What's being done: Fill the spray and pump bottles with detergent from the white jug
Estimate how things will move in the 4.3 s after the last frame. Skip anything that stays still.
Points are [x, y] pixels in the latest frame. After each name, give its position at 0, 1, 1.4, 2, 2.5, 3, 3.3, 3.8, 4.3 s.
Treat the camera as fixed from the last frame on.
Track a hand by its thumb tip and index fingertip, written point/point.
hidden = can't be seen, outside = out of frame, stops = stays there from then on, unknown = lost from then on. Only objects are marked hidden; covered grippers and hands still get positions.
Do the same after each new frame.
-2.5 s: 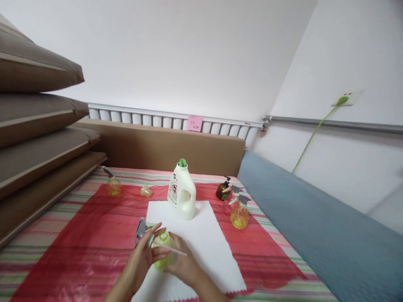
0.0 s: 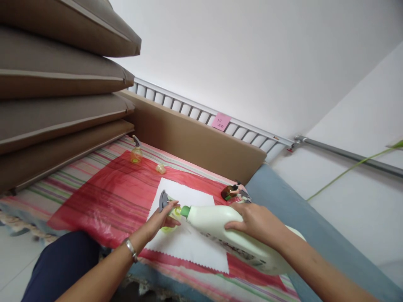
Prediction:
white detergent jug: [238, 236] [241, 230] [242, 228] [241, 226] [243, 225] stops
right hand: [227, 224]/[232, 216] [225, 219]/[233, 213] [224, 218]/[232, 211] [223, 216]/[231, 208] stops

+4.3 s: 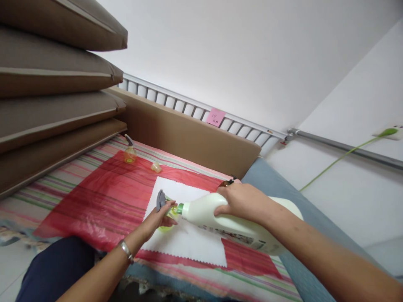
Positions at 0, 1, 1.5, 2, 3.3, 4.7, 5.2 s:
white detergent jug: [237, 221] [236, 219] [235, 219] [235, 219] [219, 214] [196, 179] [196, 179]
round yellow-green bottle: [166, 220] [167, 219] [167, 220] [166, 220] [170, 216] [176, 216] [176, 216]
gray trigger spray head with tube: [161, 200] [160, 199] [160, 200] [160, 199] [158, 197] [155, 179] [174, 171]
left hand: [171, 203]/[175, 202] [170, 203]/[175, 202] [170, 203]/[175, 202] [170, 203]/[174, 202] [166, 200]/[172, 199] [163, 181]/[171, 181] [185, 179]/[183, 180]
right hand: [216, 212]/[225, 203] [215, 211]/[224, 201] [214, 210]/[223, 201] [213, 210]/[222, 201] [229, 204]/[230, 205] [209, 215]/[211, 211] [211, 241]/[211, 234]

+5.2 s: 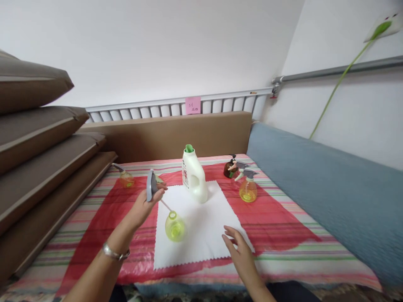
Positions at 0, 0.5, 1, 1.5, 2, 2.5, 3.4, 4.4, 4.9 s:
gray trigger spray head with tube: [151, 185] [172, 206] [172, 208] [169, 207] [168, 206] [172, 207] [173, 208] stops
left hand: [164, 189]/[167, 190] [179, 210]/[179, 208] [178, 215]/[179, 210] [178, 219]/[177, 210] [177, 220]/[177, 209] [177, 219]/[178, 212] [178, 220]/[177, 215] [180, 223]/[180, 214] [180, 223]/[178, 213]
right hand: [226, 236]/[225, 228] [214, 240]/[212, 234] [178, 220]/[174, 208] [178, 216]/[172, 210] [170, 217]/[169, 209] [172, 217]/[171, 211] [172, 221]/[173, 209] [172, 220]/[174, 209] [178, 225]/[181, 211]

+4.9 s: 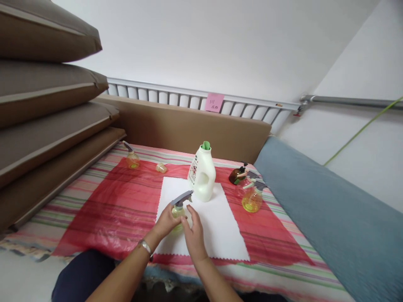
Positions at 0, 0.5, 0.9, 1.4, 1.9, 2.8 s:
gray trigger spray head with tube: [182, 199] [180, 199] [181, 199] [182, 199] [174, 205] [171, 204]
right hand: [183, 217]/[187, 204] [176, 209]/[180, 200] [176, 208]/[178, 200] [189, 214]/[189, 202] [182, 211]/[166, 201] [173, 210]/[169, 196]

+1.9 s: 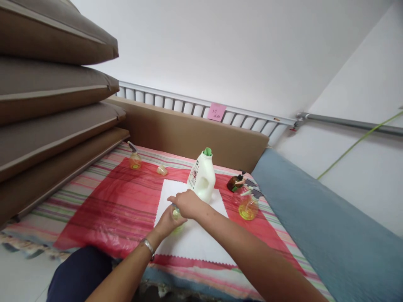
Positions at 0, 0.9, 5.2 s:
round yellow-green bottle: [178, 223] [176, 224] [253, 216]
gray trigger spray head with tube: [176, 206] [173, 205] [261, 206]
right hand: [184, 212]/[169, 201] [176, 210]/[171, 197] unknown

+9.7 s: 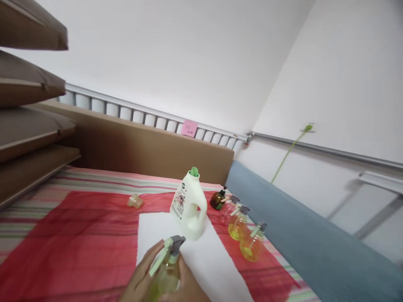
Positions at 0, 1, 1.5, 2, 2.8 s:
white detergent jug: [190, 206] [190, 206] [190, 206] [190, 206] [218, 228]
round yellow-green bottle: [164, 283] [161, 280] [159, 266] [159, 271] [156, 272]
gray trigger spray head with tube: [171, 248] [62, 253] [130, 253] [127, 251] [134, 244]
left hand: [158, 265]/[166, 245] [92, 237]/[94, 237] [147, 252]/[159, 240] [143, 248]/[158, 240] [146, 242]/[161, 231]

